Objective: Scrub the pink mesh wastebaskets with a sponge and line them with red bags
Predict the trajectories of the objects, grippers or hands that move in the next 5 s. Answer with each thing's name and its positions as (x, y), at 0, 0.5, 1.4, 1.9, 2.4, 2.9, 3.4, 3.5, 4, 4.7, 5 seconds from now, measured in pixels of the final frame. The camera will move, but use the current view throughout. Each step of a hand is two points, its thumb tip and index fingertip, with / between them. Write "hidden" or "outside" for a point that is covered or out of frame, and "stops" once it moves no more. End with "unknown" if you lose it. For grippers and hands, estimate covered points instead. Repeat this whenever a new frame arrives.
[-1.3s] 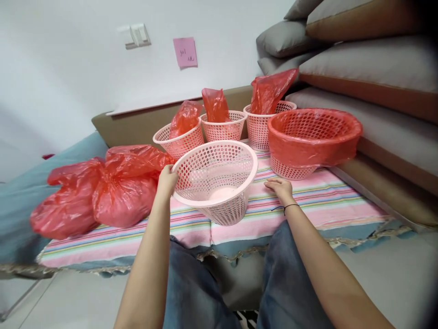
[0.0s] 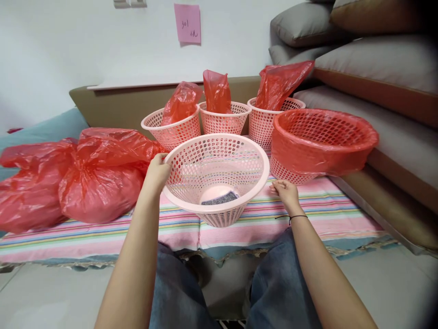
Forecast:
right hand: (270, 179)/(274, 184) (272, 179)/(275, 184) (276, 181)/(278, 184) (276, 181)/(279, 183) (273, 182)/(276, 184) (273, 182)/(277, 184) (275, 183)/(277, 186) (275, 183)/(277, 185) (277, 186)/(283, 183) (280, 186)/(283, 188) (284, 186)/(287, 188)

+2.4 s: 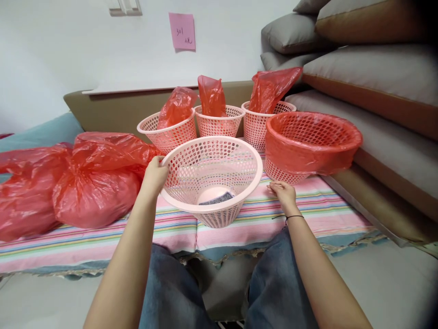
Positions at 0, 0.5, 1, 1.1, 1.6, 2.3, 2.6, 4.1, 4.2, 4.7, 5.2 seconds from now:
pink mesh wastebasket: (212, 181) (215, 180) (215, 181) (215, 181) (215, 180) (215, 181) (216, 181) (208, 191) (209, 193) (206, 192) (216, 211)
left hand: (168, 169)/(169, 158) (170, 168)/(171, 156) (171, 169)/(171, 157) (170, 169)/(171, 157) (171, 169)/(171, 157) (171, 169)/(171, 157) (171, 169)/(170, 158) (154, 192)/(152, 178) (153, 195)/(150, 180) (150, 195)/(149, 180) (150, 204)/(147, 189)
right hand: (267, 183)/(271, 184) (268, 182)/(271, 184) (269, 183)/(271, 186) (270, 184)/(272, 186) (272, 186)/(277, 183) (275, 186)/(277, 188) (278, 186)/(281, 188) (294, 191)/(290, 193) (294, 193)/(289, 194) (304, 210)/(315, 211) (274, 203)/(279, 202)

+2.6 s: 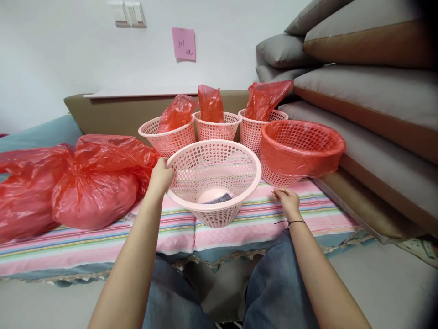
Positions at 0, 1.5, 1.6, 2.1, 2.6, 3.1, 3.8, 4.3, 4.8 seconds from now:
pink mesh wastebasket: (214, 183) (208, 191) (208, 193) (206, 192) (215, 210) (224, 222) (242, 227) (234, 224) (234, 225)
gray sponge cloth with purple trim: (220, 199) (220, 199) (220, 199) (220, 199) (220, 199) (220, 199) (221, 209) (218, 198) (213, 200)
left hand: (172, 171)/(171, 160) (157, 192)/(155, 178) (155, 194)/(153, 180) (154, 194)/(152, 181) (153, 202)/(150, 189) (168, 216)/(159, 199) (199, 233)/(185, 212) (190, 234)/(174, 214) (188, 237)/(172, 218)
right hand: (273, 188)/(275, 190) (287, 193)/(284, 195) (288, 194)/(283, 196) (296, 209)/(306, 211) (269, 204)/(273, 204) (308, 200)/(312, 197) (221, 212)/(216, 212) (214, 200)/(216, 189) (209, 205)/(208, 197)

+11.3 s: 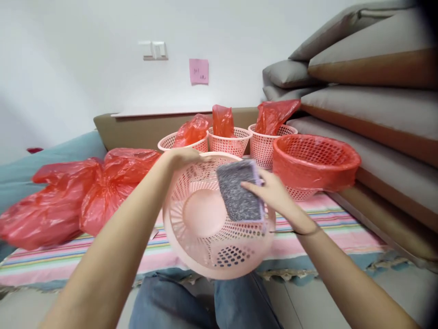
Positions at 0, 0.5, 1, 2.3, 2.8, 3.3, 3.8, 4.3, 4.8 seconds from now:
pink mesh wastebasket: (216, 215) (219, 189) stops
gray sponge cloth with purple trim: (240, 191) (329, 249) (278, 305) (234, 284) (234, 284) (238, 282) (240, 282) (239, 278) (240, 282)
left hand: (205, 151)/(206, 148) (191, 191)/(193, 189) (204, 225)/(205, 216) (218, 300)/(210, 290) (215, 281)/(204, 255) (221, 259)/(220, 269) (219, 251)/(223, 265) (219, 249)/(223, 264) (217, 255)/(221, 263)
right hand: (241, 182)/(241, 174) (337, 228)/(327, 215) (282, 274)/(284, 268) (251, 275)/(248, 268) (268, 297)/(259, 298) (251, 265)/(253, 263) (255, 255)/(256, 267) (250, 252)/(254, 266) (254, 261)/(255, 263)

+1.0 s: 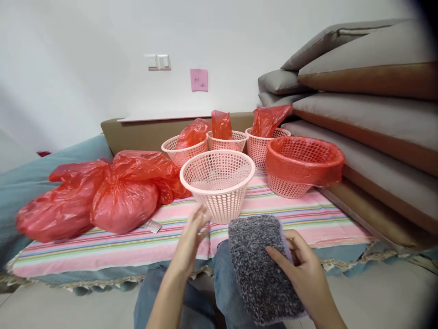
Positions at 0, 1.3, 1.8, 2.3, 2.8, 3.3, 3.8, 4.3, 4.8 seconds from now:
gray sponge cloth with purple trim: (264, 269) (232, 267) (231, 266) (235, 265) (237, 267) (236, 264) (237, 266) (238, 272) (241, 276)
left hand: (204, 212)/(205, 206) (217, 280)/(210, 273) (215, 264)/(204, 244) (219, 246)/(219, 255) (218, 241)/(222, 254) (218, 240)/(222, 253) (216, 243)/(220, 252) (224, 254)/(219, 254) (218, 255)/(219, 256)
right hand: (267, 244)/(270, 243) (246, 259)/(244, 256) (261, 277)/(252, 276) (246, 250)/(248, 250) (250, 242)/(252, 255) (246, 241)/(250, 254) (249, 247)/(251, 251) (250, 252)/(255, 246) (251, 253)/(247, 248)

